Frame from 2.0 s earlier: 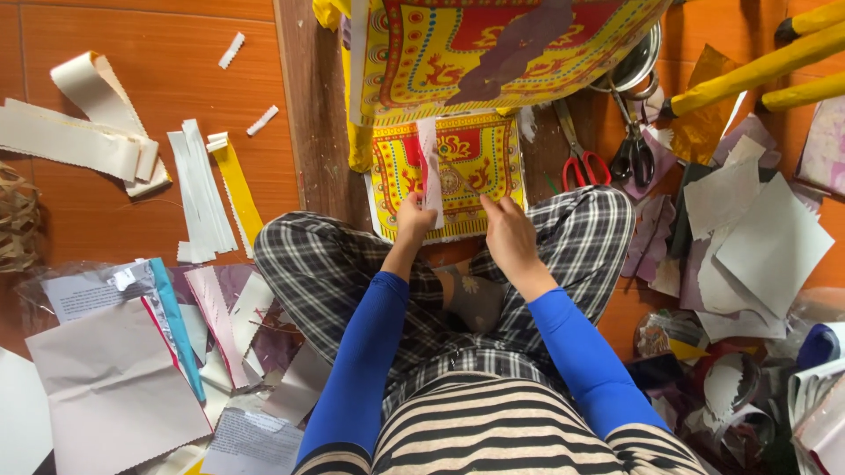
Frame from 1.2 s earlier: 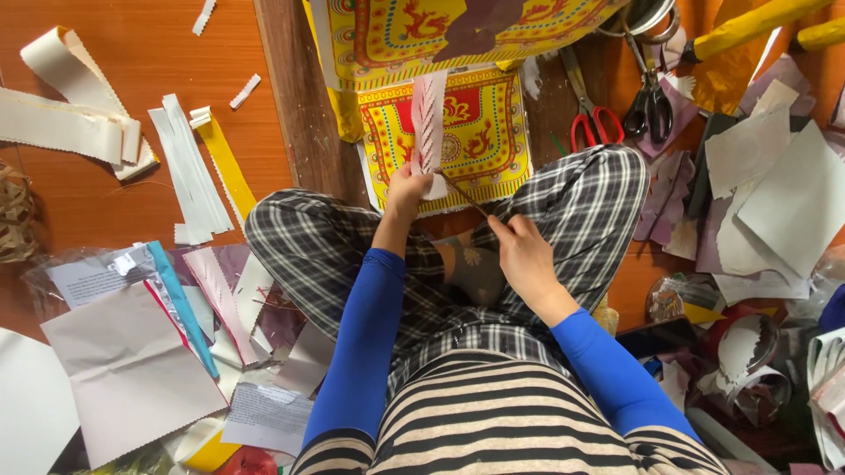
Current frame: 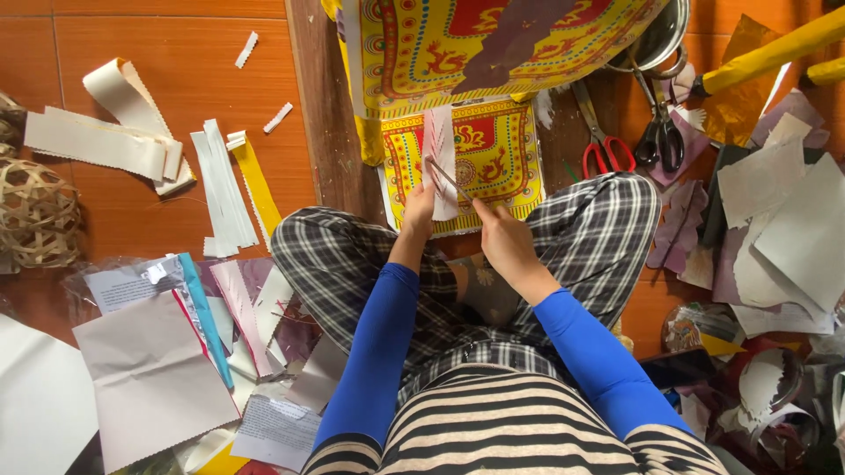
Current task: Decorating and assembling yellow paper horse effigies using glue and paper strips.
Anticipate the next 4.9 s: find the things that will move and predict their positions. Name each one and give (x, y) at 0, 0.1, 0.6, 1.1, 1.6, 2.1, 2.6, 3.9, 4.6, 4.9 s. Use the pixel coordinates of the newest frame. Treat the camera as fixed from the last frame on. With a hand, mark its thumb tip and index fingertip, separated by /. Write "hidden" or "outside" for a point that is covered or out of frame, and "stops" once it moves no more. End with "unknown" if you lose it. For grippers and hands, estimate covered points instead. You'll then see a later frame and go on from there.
red fringed paper strip with white back: (440, 161) (438, 161) (438, 164) (447, 160) (448, 160) (450, 160) (447, 159) (442, 164) (454, 180) (493, 167)
thin wooden glue stick: (450, 181) (448, 179) (446, 136) (444, 167) (453, 170) (451, 181) (457, 198) (618, 92) (645, 115) (645, 115)
left hand: (430, 181)/(440, 177) (433, 183)/(443, 179) (438, 186)/(447, 186) (440, 183)/(450, 184) (442, 183)/(448, 186) (443, 181)/(451, 180) (437, 173)/(447, 170) (433, 175)/(445, 169) (421, 166)/(438, 162) (427, 164)/(445, 157)
right hand: (484, 221)/(476, 196) (482, 218)/(473, 193) (472, 168)/(460, 145) (479, 205)/(465, 181) (484, 211)/(472, 181) (480, 217)/(471, 191) (489, 246)/(476, 218) (625, 129)/(628, 113) (474, 200)/(473, 193) (544, 173)/(543, 171)

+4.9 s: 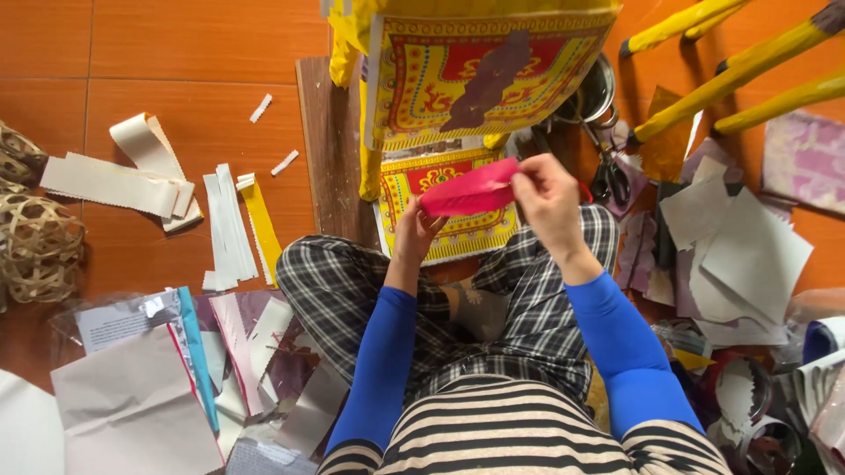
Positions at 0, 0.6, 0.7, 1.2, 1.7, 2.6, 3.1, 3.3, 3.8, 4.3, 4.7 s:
red fringed paper strip with white back: (470, 190) (462, 170) (460, 163) (527, 21) outside outside outside outside outside outside outside
left hand: (412, 198)/(428, 192) (358, 198)/(347, 184) (344, 201)/(312, 168) (330, 72)/(328, 37) unknown
right hand: (513, 180)/(512, 180) (563, 150)/(571, 132) (577, 135)/(585, 97) (699, 13)/outside outside outside outside outside outside outside outside

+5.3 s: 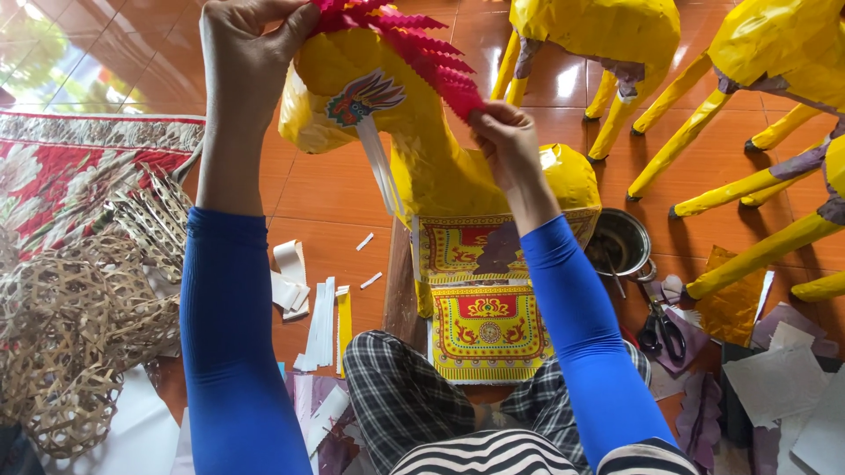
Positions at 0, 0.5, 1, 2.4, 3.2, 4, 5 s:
red fringed paper strip with white back: (412, 44) (413, 35) (421, 42) (411, 47) (422, 46) (430, 45) (454, 42)
left hand: (318, 12)/outside (311, 10)/outside (310, 8)/outside (310, 3)/outside (310, 13)/outside (302, 18)/(315, 16) (310, 33)/(321, 40)
right hand: (478, 113)/(477, 107) (497, 97)/(496, 89) (503, 103)/(503, 93) (456, 127)/(455, 94) (449, 128)/(457, 96) (449, 128)/(440, 115) (454, 122)/(447, 108)

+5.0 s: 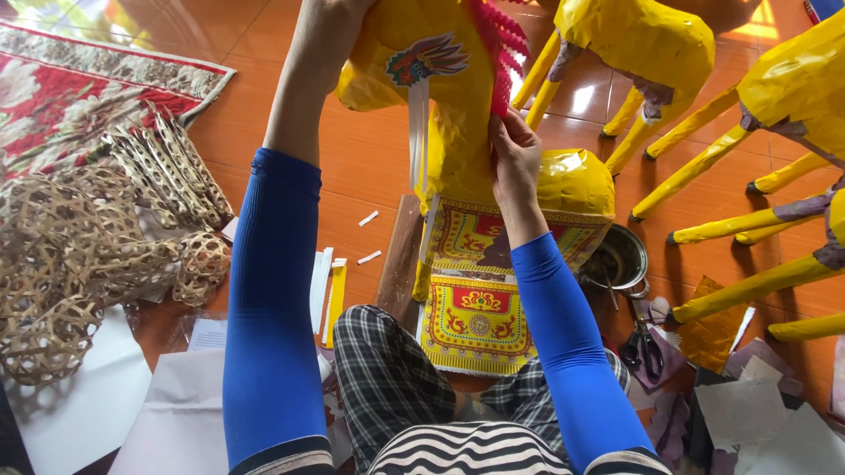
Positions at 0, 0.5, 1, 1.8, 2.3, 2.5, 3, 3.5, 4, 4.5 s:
red fringed paper strip with white back: (495, 37) (611, 25) stops
thin wooden glue stick: (609, 286) hidden hidden hidden hidden hidden hidden hidden hidden (633, 257)
yellow paper horse: (475, 178) (475, 178) (549, 168) (543, 144) (529, 172) (532, 175) (523, 177) (503, 179) (480, 174) (480, 176)
left hand: outside/(384, 5) (304, 145)/(313, 115) (450, 279)/(447, 260) (402, 247)/(408, 245) (438, 280)/(421, 247) (443, 282)/(436, 254) (445, 281)/(435, 264) (439, 288)/(430, 269) (433, 290)/(423, 274) (431, 289)/(424, 274)
right hand: (497, 115)/(491, 99) (544, 251)/(543, 239) (445, 285)/(441, 272) (469, 182)/(478, 167) (572, 217)/(582, 200) (576, 214)/(586, 198) (592, 215)/(592, 195) (633, 275)/(635, 270) (663, 262)/(668, 263) (650, 272)/(648, 271)

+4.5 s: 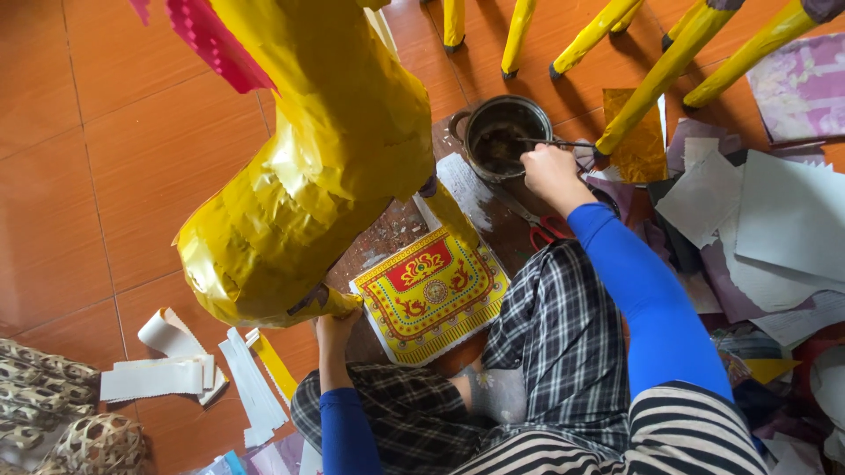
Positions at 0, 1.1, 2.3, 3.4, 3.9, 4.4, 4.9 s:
thin wooden glue stick: (512, 158) (454, 24) (515, 163) (496, 216) (327, 290) (404, 228) (435, 223)
yellow paper horse: (323, 178) (338, 147) (326, 167) (345, 158) (365, 149) (356, 149) (343, 154)
left hand: (360, 309)/(344, 298) (357, 298)/(338, 286) (357, 296)/(339, 287) (361, 296)/(342, 289) (368, 292)/(348, 278) stops
right hand: (532, 169)/(530, 167) (498, 132)/(491, 115) (536, 163)/(537, 164) (529, 249)/(519, 236) (372, 308)/(363, 300) (422, 275)/(412, 277) (446, 247)/(441, 251)

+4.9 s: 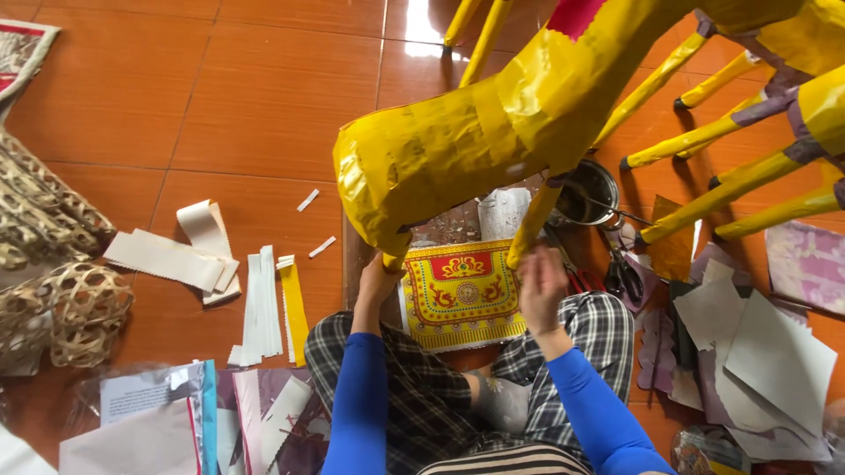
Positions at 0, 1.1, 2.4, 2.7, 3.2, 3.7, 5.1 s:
thin wooden glue stick: (531, 231) (564, 218) (578, 210) (597, 234) (486, 267) (486, 274) (591, 219)
yellow paper horse: (482, 139) (474, 133) (457, 141) (442, 177) stops
left hand: (405, 271)/(392, 249) (399, 271)/(384, 255) (405, 295)/(391, 297) (439, 310)/(426, 264) (439, 312)/(425, 263) (434, 306)/(425, 264) (432, 303)/(423, 271)
right hand: (533, 255)/(523, 257) (568, 235)/(568, 229) (603, 222)/(604, 222) (637, 253)/(627, 254) (518, 285)/(512, 277) (520, 289)/(509, 276) (600, 248)/(598, 231)

